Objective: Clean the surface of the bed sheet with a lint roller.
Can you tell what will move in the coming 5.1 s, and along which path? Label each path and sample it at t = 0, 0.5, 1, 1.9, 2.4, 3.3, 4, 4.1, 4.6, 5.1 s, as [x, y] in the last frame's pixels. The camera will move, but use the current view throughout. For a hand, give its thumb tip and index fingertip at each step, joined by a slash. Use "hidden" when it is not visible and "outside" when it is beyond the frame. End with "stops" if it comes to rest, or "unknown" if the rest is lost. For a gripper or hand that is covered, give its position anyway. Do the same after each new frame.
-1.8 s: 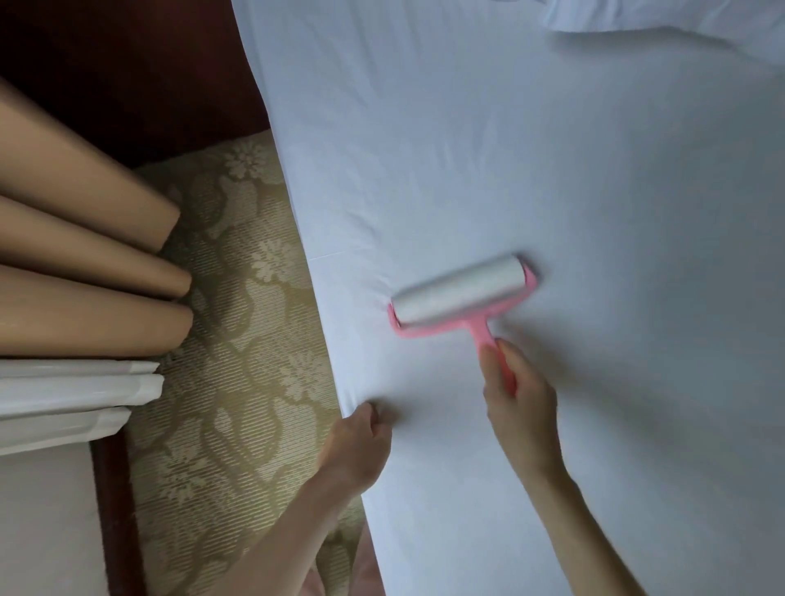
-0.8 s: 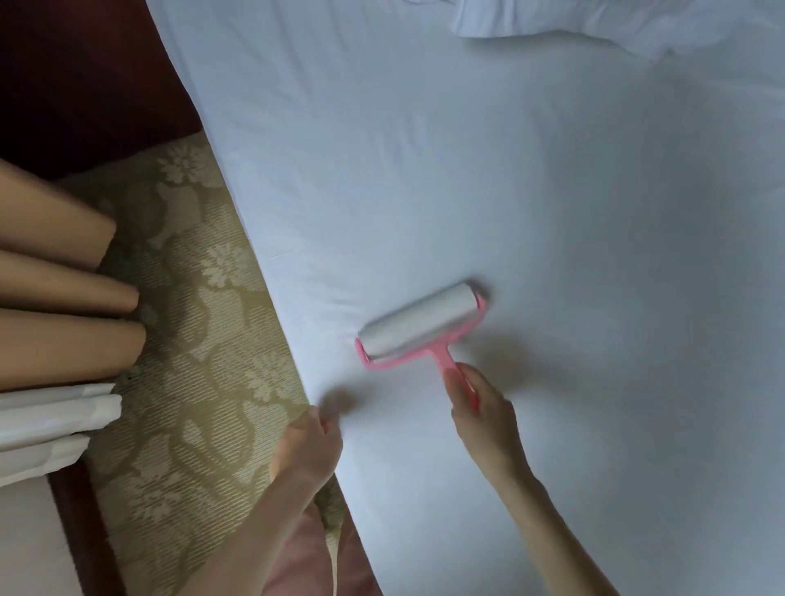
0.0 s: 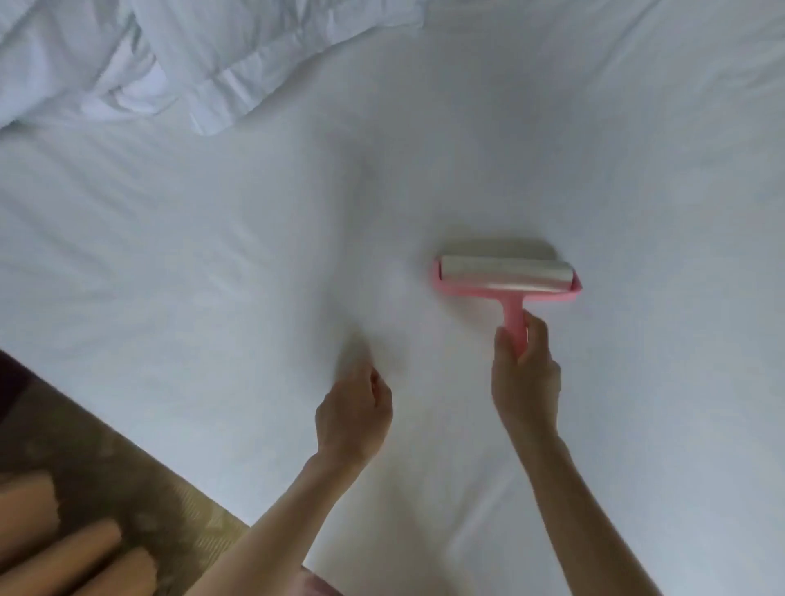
pink lint roller: [507, 283] [503, 325] [442, 332] [404, 356] [275, 212] [286, 237] [361, 212] [372, 234] [538, 473] [629, 315]
left hand: [372, 373]/[373, 387] [355, 315]/[354, 323] [329, 338]/[329, 349] [278, 362]/[280, 376] [243, 378]/[250, 391] [254, 386]/[257, 403] [290, 399]/[295, 413] [302, 404]/[308, 418] [375, 393]/[376, 404] [419, 402]/[418, 412]
right hand: [506, 329]/[518, 310] [504, 381]/[509, 350] [447, 379]/[450, 356] [407, 410]/[407, 382] [293, 250]/[300, 224] [307, 274]/[314, 253] [373, 244]/[383, 219] [383, 265]/[394, 244] [554, 553]/[560, 509] [626, 362]/[636, 327]

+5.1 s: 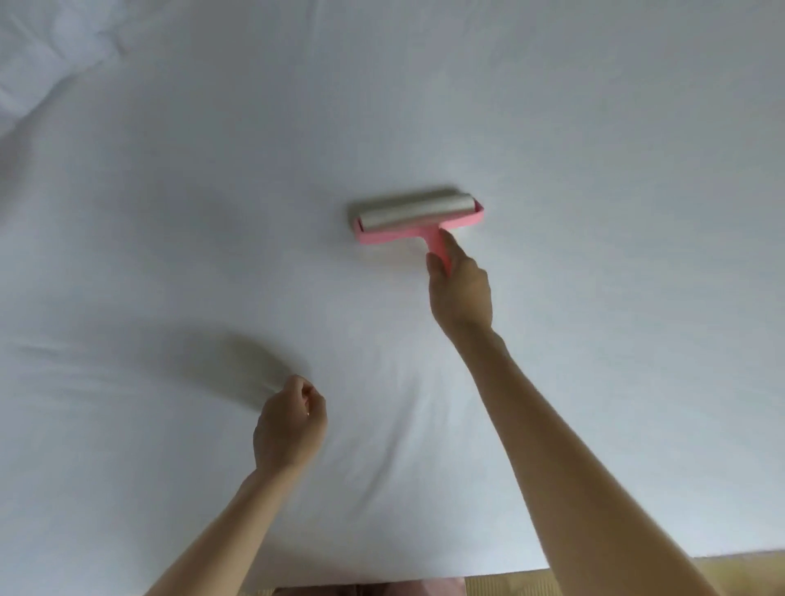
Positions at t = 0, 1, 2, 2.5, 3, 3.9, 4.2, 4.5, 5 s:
pink lint roller: [420, 221] [460, 413] [564, 168] [581, 236] [601, 295] [519, 447] outside [423, 394] outside
left hand: [307, 389]/[309, 398] [304, 421]/[307, 432] [429, 361]/[433, 370] [456, 373]/[469, 381] [454, 423]/[463, 433] [416, 565]/[428, 578] [415, 555]/[425, 567] [420, 570]/[430, 587] [431, 587]/outside
right hand: [435, 259]/[433, 227] [482, 454]/[473, 405] [576, 195]/[561, 178] [595, 270]/[579, 237] [617, 345]/[611, 298] [548, 496]/[531, 454] outside [448, 425]/[432, 386] outside

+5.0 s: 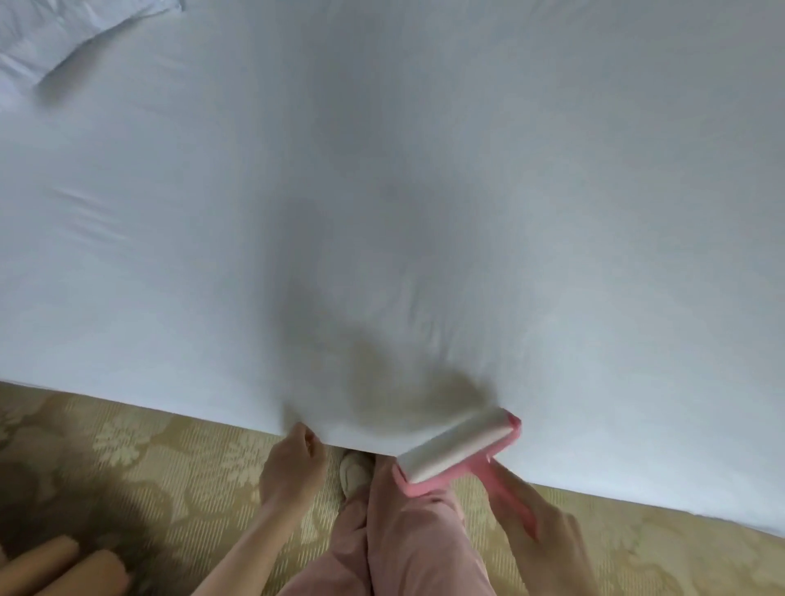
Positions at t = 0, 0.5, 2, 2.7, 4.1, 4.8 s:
pink lint roller: [460, 455] [406, 328] [735, 472] outside [661, 378] [379, 304]
left hand: [312, 433]/[316, 448] [355, 468]/[360, 483] outside outside [682, 481]/[701, 487] [553, 477]/[565, 481]
right hand: [488, 500]/[479, 461] [429, 337]/[422, 322] [781, 489]/[747, 468] outside [690, 373]/[670, 367] [390, 291]/[384, 288]

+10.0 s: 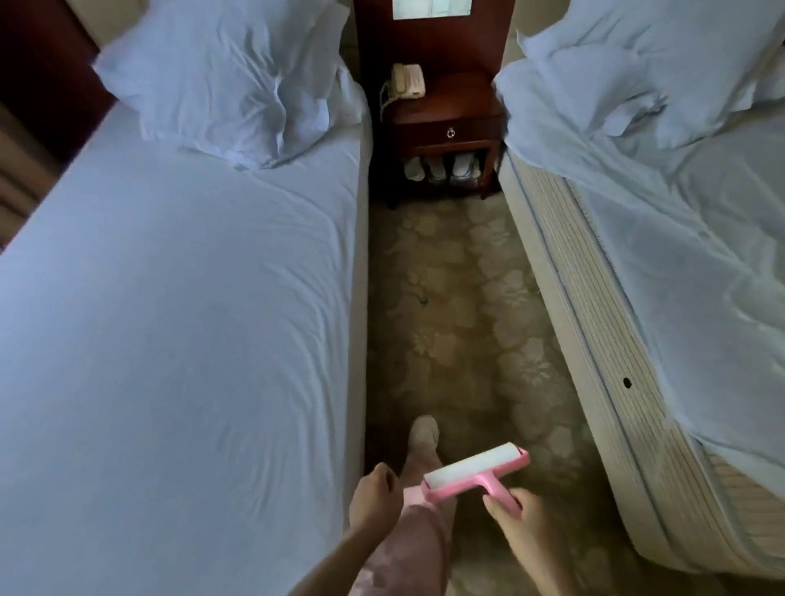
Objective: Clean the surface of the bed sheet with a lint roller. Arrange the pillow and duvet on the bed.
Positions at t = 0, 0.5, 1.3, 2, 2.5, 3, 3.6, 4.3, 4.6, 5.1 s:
pink lint roller: [476, 474] [412, 248] [480, 83] [457, 27] [452, 57] [458, 77] [460, 77] hidden hidden hidden
white pillow: [215, 80] [215, 80] [215, 80] [215, 80] [215, 80] [215, 80] [215, 80] [215, 80] [215, 80] [250, 87]
left hand: [393, 479]/[396, 489] [361, 299]/[364, 301] [439, 113]/[444, 112] [408, 52]/[411, 54] [409, 75]/[413, 73] [417, 80]/[420, 80] [425, 70]/[429, 68] [325, 41]/[329, 37] [247, 30]/[252, 29] [228, 45]/[254, 64]
right hand: [480, 495]/[492, 514] [428, 265]/[434, 271] [480, 99]/[486, 104] [459, 42]/[460, 46] [454, 68]/[459, 76] [460, 91]/[469, 96] [467, 81]/[472, 87] outside outside outside

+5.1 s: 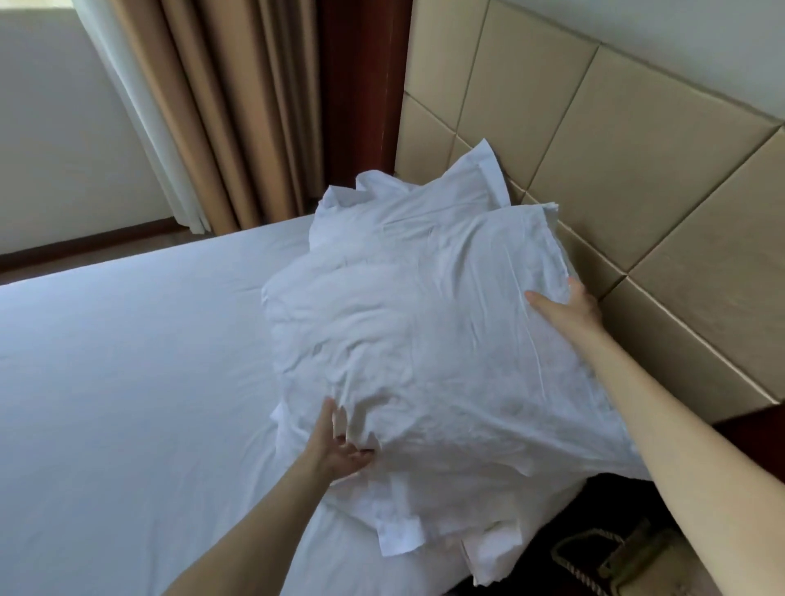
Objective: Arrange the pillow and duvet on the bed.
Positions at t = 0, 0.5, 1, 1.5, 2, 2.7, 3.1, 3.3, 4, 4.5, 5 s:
white pillow: [435, 344] [447, 298] [481, 251] [457, 313] [449, 311] [261, 465] outside outside outside outside hidden
white pillow: [429, 498] [429, 498] [429, 498] [429, 498] [535, 280] [411, 381] [137, 470] outside outside hidden hidden
left hand: [340, 390]/[365, 424] [307, 265]/[305, 269] [342, 142]/[345, 130] [384, 296]/[393, 306] [390, 306]/[381, 328] [102, 439]/[85, 485] outside outside outside outside [131, 477]/[144, 466]
right hand: [524, 291]/[566, 279] [543, 213]/[559, 207] [589, 307]/[598, 310] [598, 314]/[615, 311] [520, 289]/[532, 307] [357, 461]/[371, 482] [85, 517]/[149, 488] outside outside outside [307, 454]/[309, 444]

